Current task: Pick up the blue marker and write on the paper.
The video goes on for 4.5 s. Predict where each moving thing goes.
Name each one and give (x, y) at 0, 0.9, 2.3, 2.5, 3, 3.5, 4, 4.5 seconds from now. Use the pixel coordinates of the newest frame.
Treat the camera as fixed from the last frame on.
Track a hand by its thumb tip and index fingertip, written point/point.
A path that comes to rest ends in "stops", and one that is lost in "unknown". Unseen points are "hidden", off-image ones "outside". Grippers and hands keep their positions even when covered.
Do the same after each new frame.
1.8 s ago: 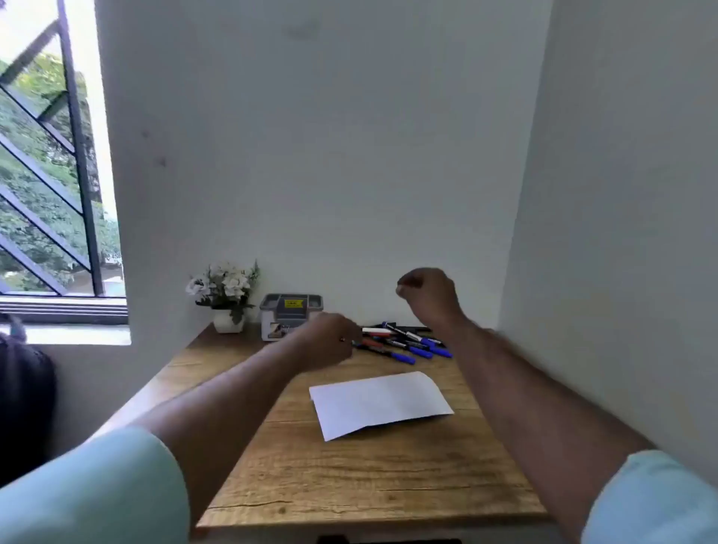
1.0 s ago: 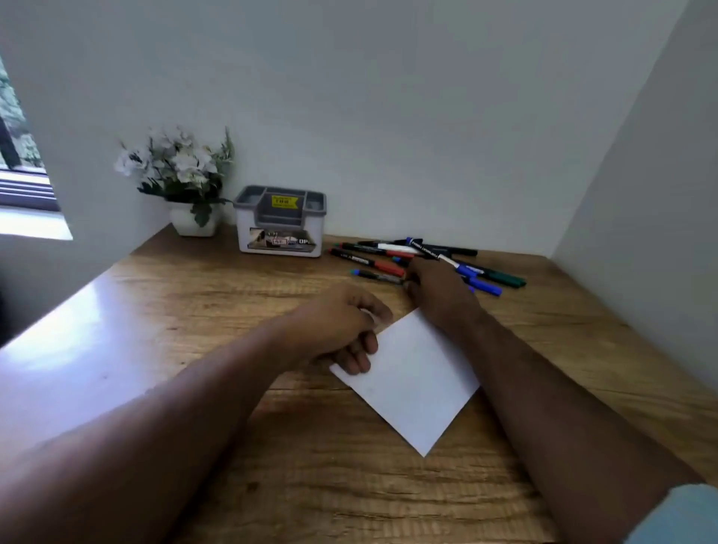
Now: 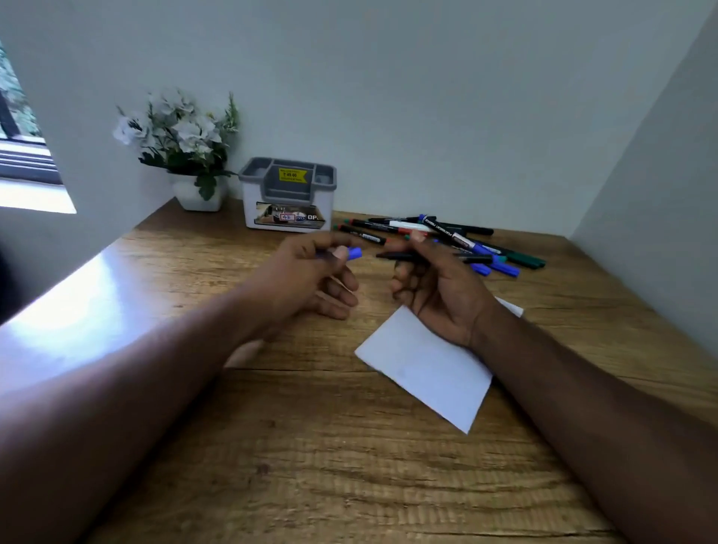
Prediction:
blue marker: (438, 258) (429, 287) (431, 291) (427, 289) (432, 290) (433, 286) (434, 284) (437, 281)
blue marker cap: (349, 255) (350, 313) (345, 306) stops
left hand: (345, 253)/(365, 251) (362, 334)/(385, 324) (366, 335)/(373, 323) stops
right hand: (407, 234)/(382, 247) (380, 317)/(371, 320) (377, 321)/(376, 330) (374, 321)/(373, 328) (379, 318)/(377, 325) (382, 317)/(380, 325) (385, 316)/(381, 324) (384, 310)/(383, 318)

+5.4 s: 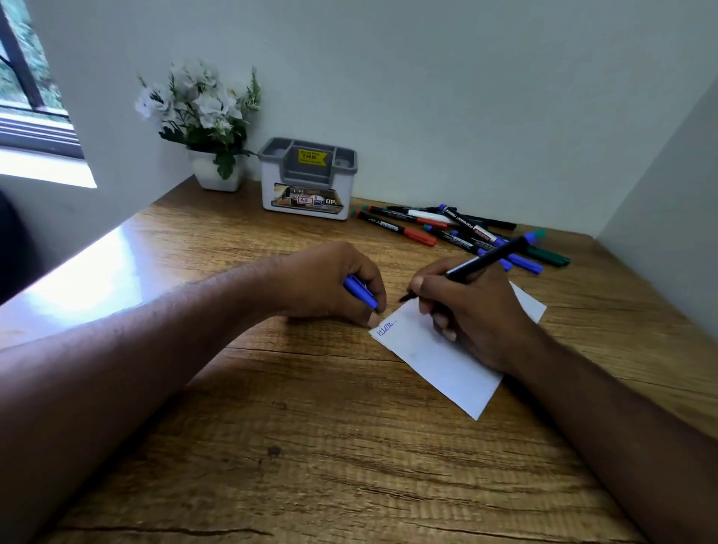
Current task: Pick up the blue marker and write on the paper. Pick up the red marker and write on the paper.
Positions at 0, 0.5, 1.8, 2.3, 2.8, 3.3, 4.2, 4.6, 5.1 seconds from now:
white folded paper: (451, 359) (452, 347) (452, 347) (452, 347) (452, 347) (452, 347) (436, 330) stops
blue marker: (473, 265) (472, 257) (389, 116) (348, 153) stops
blue marker cap: (360, 292) hidden (421, 78) (350, 149) stops
red marker: (396, 228) (396, 228) (396, 228) (396, 228) (394, 191) (469, 271) (442, 242) (436, 251) (440, 249)
red marker cap: (421, 237) (421, 237) (421, 237) (421, 237) (418, 257) (414, 283) (367, 273) (357, 266) (356, 265)
left hand: (377, 320)/(388, 310) (382, 251)/(387, 259) (339, 214)/(346, 184) (324, 210)/(319, 185) (365, 203)/(366, 200) (404, 280)/(416, 275) (384, 299)/(381, 286) (371, 295)/(380, 284) (369, 295)/(380, 284)
right hand: (412, 283)/(410, 289) (425, 251)/(427, 239) (389, 121)/(403, 71) (366, 140)/(370, 128) (409, 218)/(407, 210) (431, 265)/(413, 277) (398, 267)/(396, 276) (391, 274)/(386, 280) (393, 271)/(390, 277)

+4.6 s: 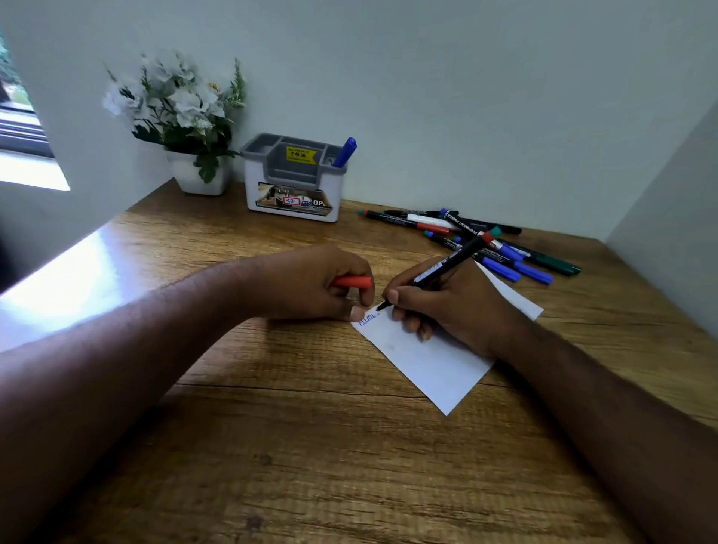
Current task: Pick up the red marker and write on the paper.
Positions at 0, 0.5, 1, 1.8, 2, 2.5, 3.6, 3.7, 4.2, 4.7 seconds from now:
red marker: (441, 267) (445, 264) (443, 263) (447, 259) (447, 260) (448, 258) (457, 250) (455, 249) (419, 257) (435, 216)
red marker cap: (352, 282) (352, 281) (351, 281) (342, 292) (343, 291) (343, 291) (357, 250) (358, 252) (358, 269) (397, 177)
left hand: (369, 316)/(378, 303) (367, 316)/(379, 303) (367, 316)/(380, 303) (363, 317)/(384, 308) (362, 319)/(385, 311) (364, 320)/(387, 311) (373, 256)/(371, 268) (370, 257)/(367, 272) (379, 282)/(391, 268) (327, 243)/(334, 188)
right hand: (390, 291)/(386, 298) (393, 288)/(390, 294) (391, 290)/(389, 297) (398, 286)/(398, 294) (396, 286)/(396, 293) (399, 284)/(397, 291) (413, 247)/(417, 248) (412, 248)/(415, 249) (376, 263)/(372, 259) (400, 240)/(393, 189)

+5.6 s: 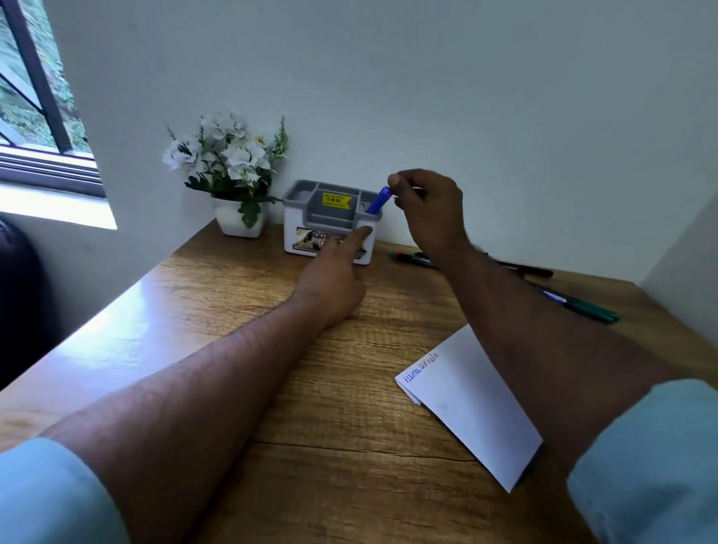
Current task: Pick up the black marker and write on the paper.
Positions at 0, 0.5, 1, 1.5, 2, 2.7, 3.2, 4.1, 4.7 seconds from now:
white folded paper: (473, 402) (473, 402) (473, 402) (473, 402) (482, 389) stops
red marker: (410, 224) (382, 206) stops
red marker cap: (399, 213) (383, 205) stops
red marker: (415, 260) (420, 260) (463, 251) (503, 307) (524, 300) (502, 306) (504, 304) stops
red marker cap: hidden hidden (436, 272) (446, 311) (417, 324) stops
left hand: (356, 278)/(366, 219) (368, 283)/(387, 250) (424, 273)/(403, 215) (425, 306)/(435, 316) (439, 354)/(423, 328) (439, 360)/(413, 337) stops
right hand: (393, 178)/(387, 183) (436, 272)/(428, 261) (452, 260)/(462, 244) (481, 292)/(446, 302) (472, 302)/(466, 307) (455, 318)/(453, 326) (458, 314)/(457, 323) stops

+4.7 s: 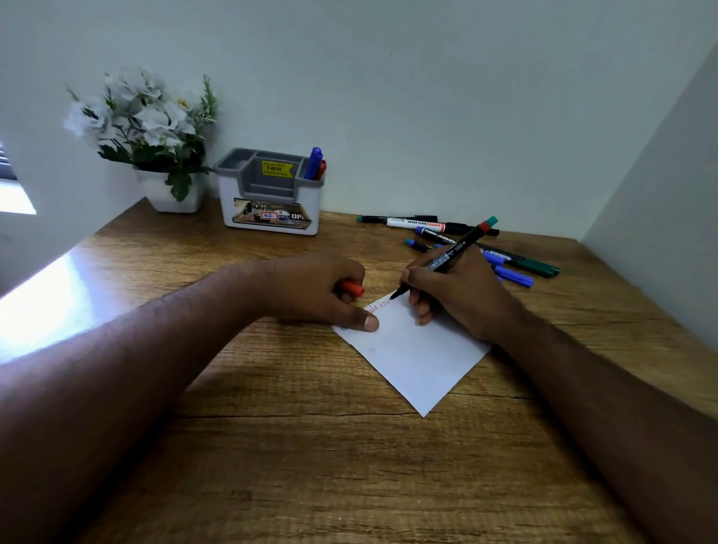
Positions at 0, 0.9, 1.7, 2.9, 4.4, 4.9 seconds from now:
red marker: (445, 257) (448, 255) (466, 247) (413, 252) (325, 164) (325, 164)
red marker cap: (351, 288) (355, 285) (356, 291) hidden (327, 162) (327, 162)
left hand: (381, 324)/(354, 304) (380, 320)/(379, 288) (382, 317)/(401, 289) (363, 237)/(380, 235) (315, 248)/(334, 230) (323, 252)/(337, 236)
right hand: (404, 274)/(404, 283) (410, 272)/(408, 283) (422, 253)/(418, 267) (366, 255)/(368, 254) (386, 196)/(379, 187) (367, 220)/(367, 217)

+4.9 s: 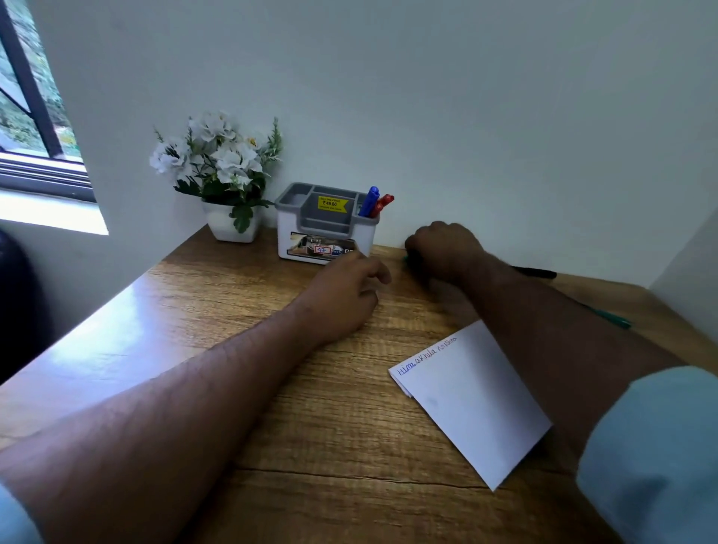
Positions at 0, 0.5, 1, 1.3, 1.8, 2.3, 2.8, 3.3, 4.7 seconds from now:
white folded paper: (477, 397) (477, 397) (477, 397) (469, 397) (468, 403) (465, 406) stops
black marker: (457, 262) (476, 270) (536, 279) (519, 292) (510, 277) (490, 288) (488, 291) (489, 289) (492, 286)
black marker cap: hidden (428, 280) (410, 313) (400, 332) (399, 326) stops
left hand: (377, 291)/(392, 275) (435, 286)/(446, 268) (437, 292)/(412, 322) (443, 358)/(453, 343) (445, 368)/(419, 351) (444, 368)/(414, 352) (443, 368)/(413, 351) (443, 368)/(414, 353) (444, 365)/(443, 344)
right hand: (418, 257)/(417, 253) (490, 265)/(513, 263) (523, 266)/(499, 278) (481, 298)/(483, 296) (469, 294)/(463, 303) (451, 313)/(449, 322) (449, 318)/(447, 325) (451, 317)/(450, 325) (457, 310)/(455, 321)

